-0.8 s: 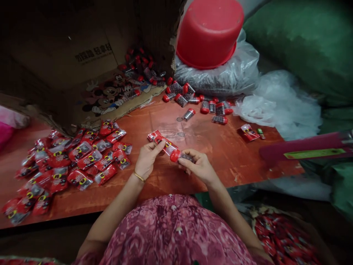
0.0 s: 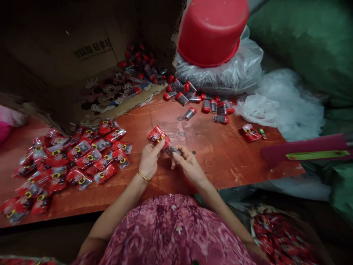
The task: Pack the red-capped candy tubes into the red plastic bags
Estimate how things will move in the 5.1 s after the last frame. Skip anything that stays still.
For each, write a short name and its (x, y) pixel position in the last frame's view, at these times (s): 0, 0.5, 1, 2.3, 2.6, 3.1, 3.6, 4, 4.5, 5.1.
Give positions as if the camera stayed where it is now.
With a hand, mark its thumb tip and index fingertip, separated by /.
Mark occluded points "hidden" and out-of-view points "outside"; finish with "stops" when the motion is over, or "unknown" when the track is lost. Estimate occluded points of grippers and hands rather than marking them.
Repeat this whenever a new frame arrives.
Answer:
red-capped candy tube: (170, 148) (166, 145) (164, 139) (148, 135) (145, 134) (140, 135) hidden hidden hidden hidden
red printed plastic bag: (161, 139) (157, 136) (159, 133) (144, 132) (143, 133) (139, 135) hidden hidden hidden hidden
red-capped candy tube: (190, 113) (190, 113) (190, 113) (190, 113) (190, 113) (190, 113) (191, 128) (193, 142) stops
red printed plastic bag: hidden hidden hidden hidden hidden hidden hidden (158, 139) (164, 135) (169, 139)
left hand: (168, 142)/(166, 144) (169, 138)/(168, 138) (164, 138)/(168, 141) (151, 132)/(155, 135) (150, 131)/(158, 132) (153, 136)/(155, 142) (68, 131)/(85, 125) (161, 143)/(159, 136) (161, 136)/(161, 131) (172, 139)/(170, 140)
right hand: (173, 153)/(171, 152) (167, 150)/(170, 150) (166, 144)/(167, 142) (156, 140)/(160, 141) (155, 141)/(159, 142) (149, 141)/(153, 145) (183, 121)/(181, 118) (188, 150)/(187, 141) (166, 136)/(164, 137) (174, 139)/(171, 145)

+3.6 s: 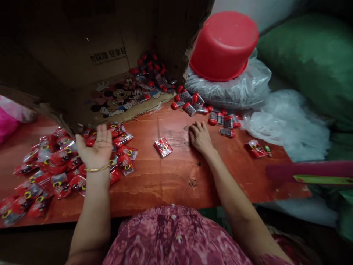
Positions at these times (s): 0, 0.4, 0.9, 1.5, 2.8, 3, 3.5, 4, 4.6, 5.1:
red-capped candy tube: (198, 139) (200, 154) (203, 154) (203, 154) (200, 167) (197, 167) (189, 158) (182, 151) (153, 145) hidden
red printed plastic bag: hidden (164, 147) (172, 145) (178, 149) (183, 154) (184, 151) (180, 149) (179, 148) (152, 144) hidden
left hand: (79, 132)/(96, 127) (168, 151)/(166, 144) (169, 145)/(169, 140) (182, 150)/(179, 151) (186, 151)/(183, 155) (190, 155)/(186, 152) (192, 159)/(185, 154) (191, 155)/(185, 153) (161, 147)/(161, 148) (99, 145)/(108, 137)
right hand: (190, 131)/(188, 128) (194, 161)/(194, 152) (175, 146)/(172, 146) (183, 150)/(179, 155) (203, 168)/(200, 163) (200, 168)/(197, 162) (196, 162)/(194, 156) (189, 158)/(188, 151) (169, 143)/(170, 143) (173, 102)/(178, 98)

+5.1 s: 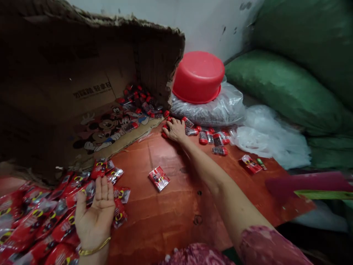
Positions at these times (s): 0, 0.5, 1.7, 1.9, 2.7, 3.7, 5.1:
red-capped candy tube: hidden (190, 163) (194, 167) (194, 167) (191, 166) (186, 204) (149, 195)
red printed plastic bag: hidden hidden (169, 186) (167, 183) (165, 182) (168, 184) (149, 187)
left hand: (82, 194)/(94, 180) (116, 186)/(125, 183) (168, 189)/(170, 191) (172, 191)/(169, 186) (161, 179)/(162, 182) (181, 197)/(177, 190) (161, 193)/(161, 193)
right hand: (163, 128)/(167, 123) (189, 165)/(188, 154) (175, 183)/(174, 193) (173, 186)/(168, 190) (189, 169)/(193, 166) (183, 195)/(182, 194) (156, 199)/(162, 195)

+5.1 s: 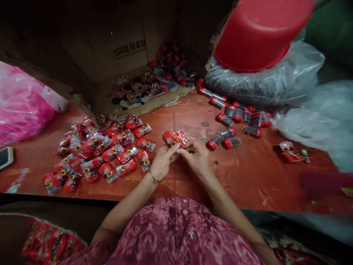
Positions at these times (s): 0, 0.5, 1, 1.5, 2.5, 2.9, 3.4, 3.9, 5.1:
red-capped candy tube: (215, 141) (210, 139) (209, 141) (217, 145) (212, 145) (215, 166) (208, 160) (201, 154) (199, 152)
red printed plastic bag: hidden (179, 139) (181, 138) (188, 134) (190, 146) (194, 149) (192, 145) (189, 139) (192, 137)
left hand: (182, 144)/(181, 146) (139, 123)/(148, 126) (182, 139)/(182, 135) (190, 141)/(185, 133) (189, 139)/(188, 141) (197, 145)/(194, 147) (203, 150)/(197, 148) (198, 145)/(196, 145) (190, 141)/(195, 141)
right hand: (176, 149)/(181, 149) (207, 140)/(212, 136) (202, 147)/(202, 143) (194, 137)/(191, 143) (213, 150)/(209, 146) (215, 169)/(211, 171) (205, 163)/(201, 164) (199, 157)/(197, 156) (197, 156)/(194, 151)

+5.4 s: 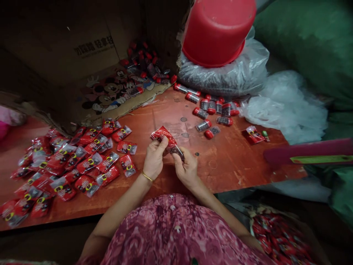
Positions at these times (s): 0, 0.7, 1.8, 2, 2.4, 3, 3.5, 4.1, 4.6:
red-capped candy tube: (175, 150) (170, 150) (174, 150) (173, 149) (181, 149) (185, 154) (185, 154) (185, 157) (185, 160)
red printed plastic bag: (167, 138) (163, 138) (168, 138) (166, 137) (180, 148) (183, 153) (183, 154) (184, 157) (184, 159)
left hand: (168, 136)/(170, 141) (174, 140)/(174, 141) (176, 144)/(176, 145) (175, 144)/(177, 147) (184, 153)/(185, 147) (186, 158)/(186, 149) (182, 159)/(184, 151) (178, 159)/(182, 151) (180, 161)/(181, 151)
right hand: (174, 155)/(171, 150) (173, 151)/(170, 155) (171, 154)/(171, 155) (174, 153)/(171, 152) (183, 150)/(185, 149) (182, 158)/(181, 154) (187, 155)/(181, 153) (185, 155)/(182, 156) (182, 160)/(179, 157)

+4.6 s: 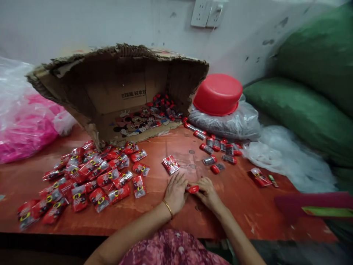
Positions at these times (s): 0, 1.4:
left hand: (188, 190)/(190, 180) (157, 103)/(153, 104)
right hand: (191, 189)/(187, 186) (157, 101)/(162, 98)

